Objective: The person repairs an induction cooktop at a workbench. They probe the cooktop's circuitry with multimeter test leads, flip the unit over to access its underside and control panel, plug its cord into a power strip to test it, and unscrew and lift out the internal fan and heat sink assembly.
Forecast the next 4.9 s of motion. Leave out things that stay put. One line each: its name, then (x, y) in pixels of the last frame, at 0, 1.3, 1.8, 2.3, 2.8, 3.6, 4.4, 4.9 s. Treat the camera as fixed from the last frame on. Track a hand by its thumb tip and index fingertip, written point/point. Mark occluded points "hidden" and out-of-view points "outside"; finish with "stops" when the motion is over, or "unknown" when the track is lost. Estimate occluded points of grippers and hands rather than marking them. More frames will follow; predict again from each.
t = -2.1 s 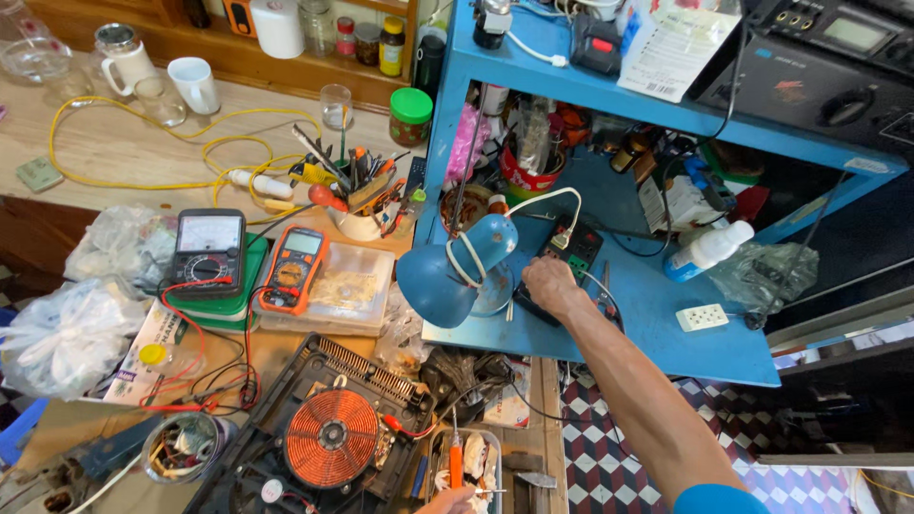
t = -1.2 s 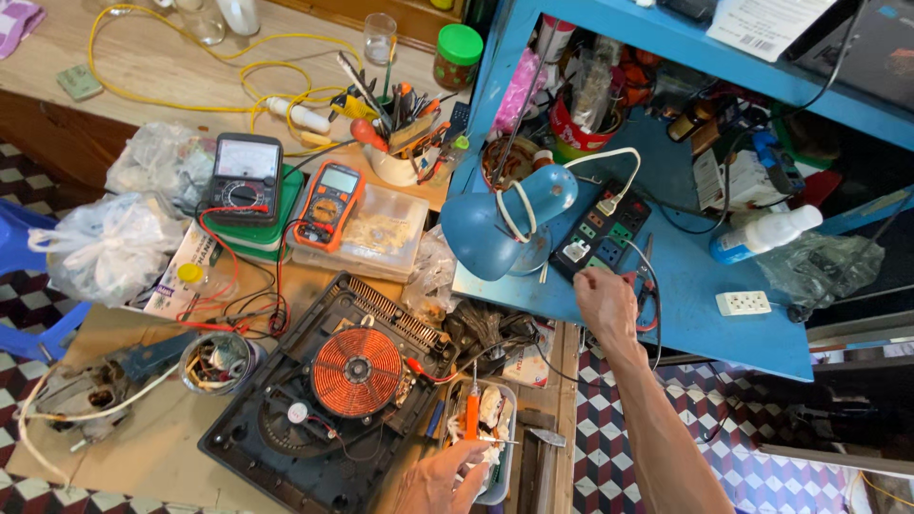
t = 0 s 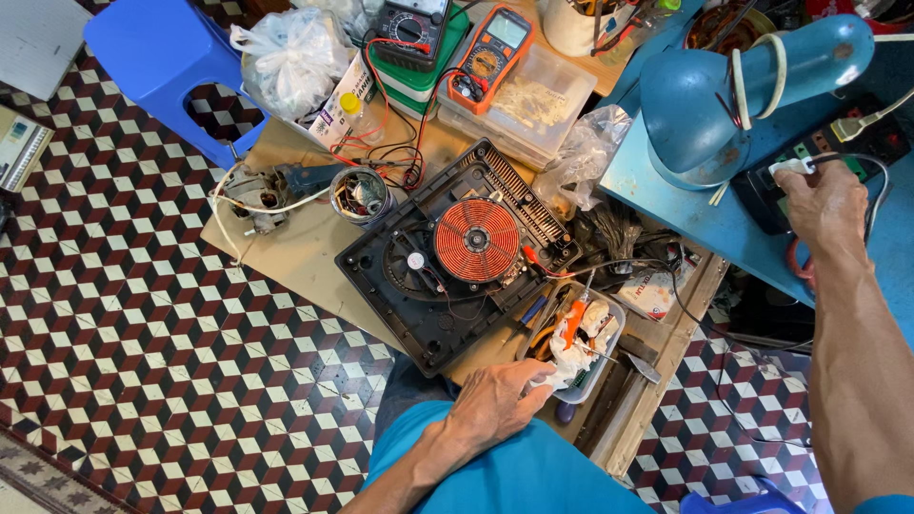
purple-handled screwdriver: (567, 411) (567, 411) (590, 440) (623, 481) (441, 268) hidden hidden hidden
black induction cooktop base: (456, 258) (456, 258) (456, 258) (466, 271) (477, 277) stops
left hand: (546, 392)/(548, 370) (415, 357)/(426, 336) (410, 374)/(411, 347) (385, 290)/(390, 274) (428, 250)/(435, 236) (442, 257)/(446, 244) (436, 251)/(441, 245) (436, 253)/(438, 245)
right hand: (784, 173)/(798, 170) (606, 425)/(606, 416) (558, 401)/(577, 402) (625, 512)/(634, 508) (452, 287)/(470, 280) (434, 240)/(452, 247) (398, 212)/(426, 212) (390, 247)/(403, 215)

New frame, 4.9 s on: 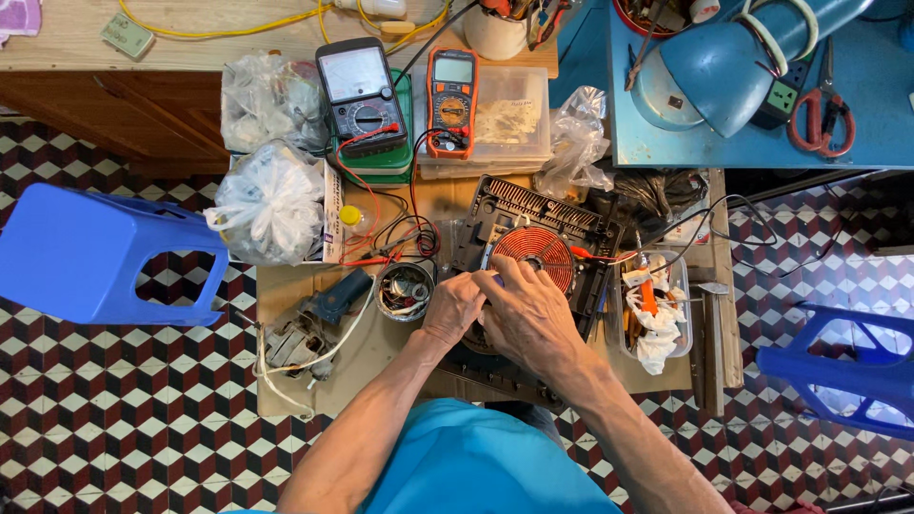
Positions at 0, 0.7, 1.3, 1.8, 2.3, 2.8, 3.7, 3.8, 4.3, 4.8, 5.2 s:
purple-handled screwdriver: hidden hidden hidden hidden (594, 372) (599, 368) (599, 359) (601, 359) (599, 359) (599, 363) (625, 374)
left hand: (488, 288)/(486, 279) (487, 287)/(479, 269) (484, 276)/(477, 269) (487, 282)/(480, 274) (486, 282)/(475, 273) (486, 273)/(475, 271) (433, 361)/(431, 344) (438, 364)/(437, 343) (448, 376)/(442, 353) (432, 366)/(431, 343) (428, 361)/(434, 342)
right hand: (483, 313)/(481, 279) (488, 285)/(479, 256) (488, 257)/(494, 246) (512, 310)/(498, 285) (615, 384)/(621, 369) (620, 382)/(626, 371) (621, 375)/(628, 365) (623, 375)/(631, 367) (621, 374)/(627, 366) (625, 374)/(630, 366) (654, 389)/(658, 383)

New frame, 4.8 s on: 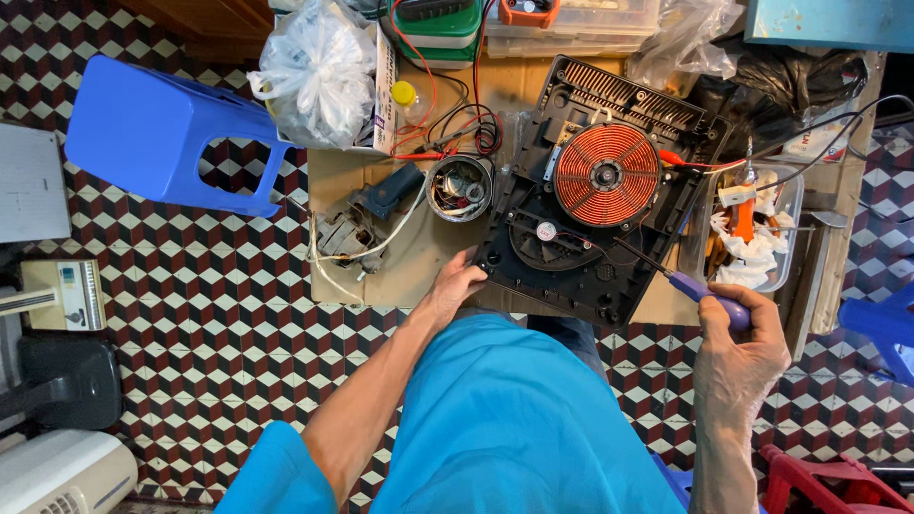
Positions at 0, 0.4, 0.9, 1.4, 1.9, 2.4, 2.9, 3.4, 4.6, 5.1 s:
purple-handled screwdriver: (681, 283) (712, 298) (704, 304) (700, 303) (694, 296) (697, 301) (698, 266) (688, 263) (681, 243) (679, 243)
left hand: (481, 273)/(482, 249) (478, 266)/(486, 248) (472, 247)/(482, 250) (490, 245)/(493, 250) (496, 251)/(492, 253) (493, 253)/(488, 254) (486, 236)/(482, 223) (486, 238)/(478, 226) (485, 239)/(479, 225) (484, 231)/(472, 226)
right hand: (711, 299)/(718, 291) (746, 319)/(752, 313) (740, 326)/(742, 322) (734, 325)/(739, 316) (728, 318)/(734, 311) (731, 323)/(734, 316) (720, 275)/(735, 270) (710, 270)/(720, 262) (690, 236)/(719, 244) (648, 261)/(667, 247)

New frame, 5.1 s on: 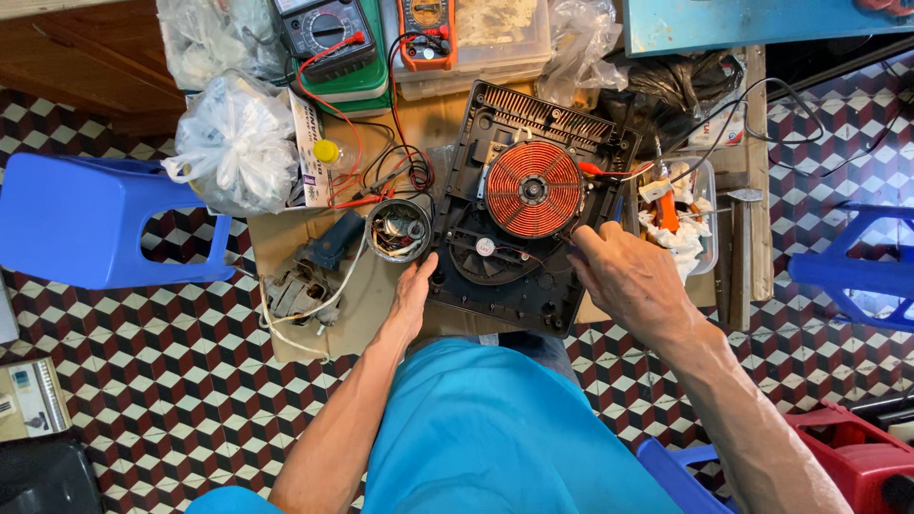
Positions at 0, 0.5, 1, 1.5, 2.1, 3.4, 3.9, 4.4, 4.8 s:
purple-handled screwdriver: (600, 242) (596, 243) (592, 244) hidden hidden (631, 149) (627, 152) (605, 142) (596, 130)
left hand: (432, 257)/(423, 253) (472, 298)/(462, 285) (566, 252)/(572, 243) (568, 249)/(574, 239) (551, 239)/(555, 235) (553, 242)/(556, 235) (568, 241)/(554, 230) (453, 270)/(448, 268) (415, 273)/(412, 265)
right hand: (577, 263)/(590, 247) (589, 251)/(594, 219) (576, 253)/(596, 222) (587, 265)/(585, 232) (597, 252)/(608, 238) (643, 157)/(648, 142) (641, 158)/(646, 144) (607, 152)/(616, 131) (594, 122)/(619, 108)

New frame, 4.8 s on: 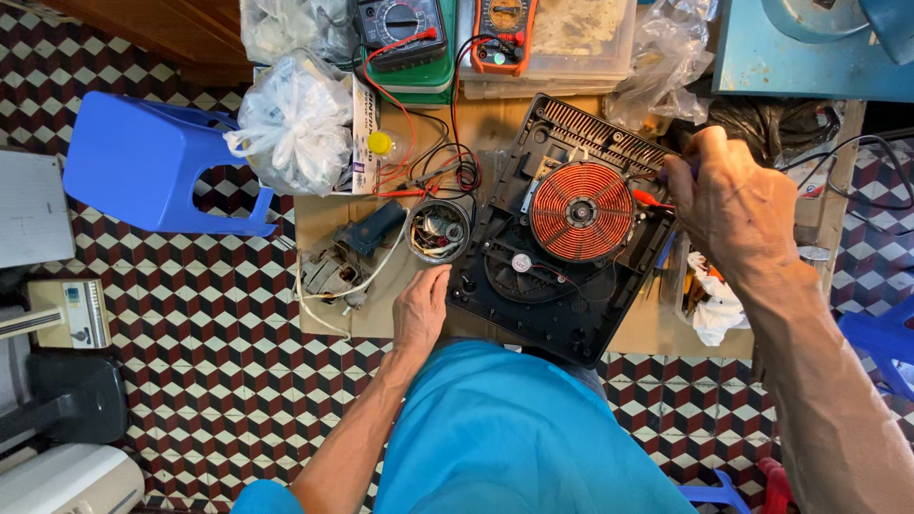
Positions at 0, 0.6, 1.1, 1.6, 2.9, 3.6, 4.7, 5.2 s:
purple-handled screwdriver: (667, 171) (677, 167) (687, 162) hidden (693, 161) (774, 315) (732, 292) (732, 292)
left hand: (447, 279)/(445, 269) (451, 267)/(471, 267) (510, 239)/(504, 242) (630, 190)/(636, 175) (634, 186)/(630, 173) (628, 188)/(612, 190) (583, 170)/(581, 159) (526, 208)/(523, 196)
right hand: (666, 164)/(697, 153) (674, 161)/(678, 132) (689, 168)/(687, 133) (682, 147)/(695, 141) (676, 169)/(702, 161) (780, 348)/(802, 346) (652, 205)/(654, 195) (623, 220)/(625, 219)

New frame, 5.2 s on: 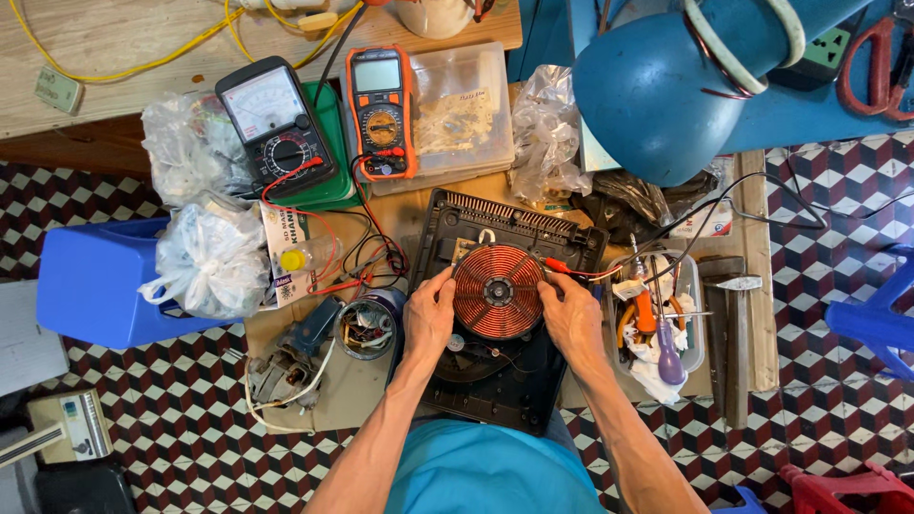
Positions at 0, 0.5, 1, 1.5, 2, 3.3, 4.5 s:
round copper induction coil: (497, 291) (498, 285) (531, 264) (524, 253) (516, 252) (518, 261) (477, 225)
left hand: (451, 281)/(449, 268) (455, 284)/(447, 268) (471, 275)/(475, 261) (461, 257)/(469, 242) (492, 292)/(498, 260) (499, 304)/(507, 272) (446, 248)/(440, 260)
right hand: (543, 280)/(549, 275) (547, 267)/(549, 260) (581, 252)/(576, 243) (583, 248)/(578, 238) (582, 238)/(575, 235) (548, 300)/(552, 299) (534, 326)/(531, 314)

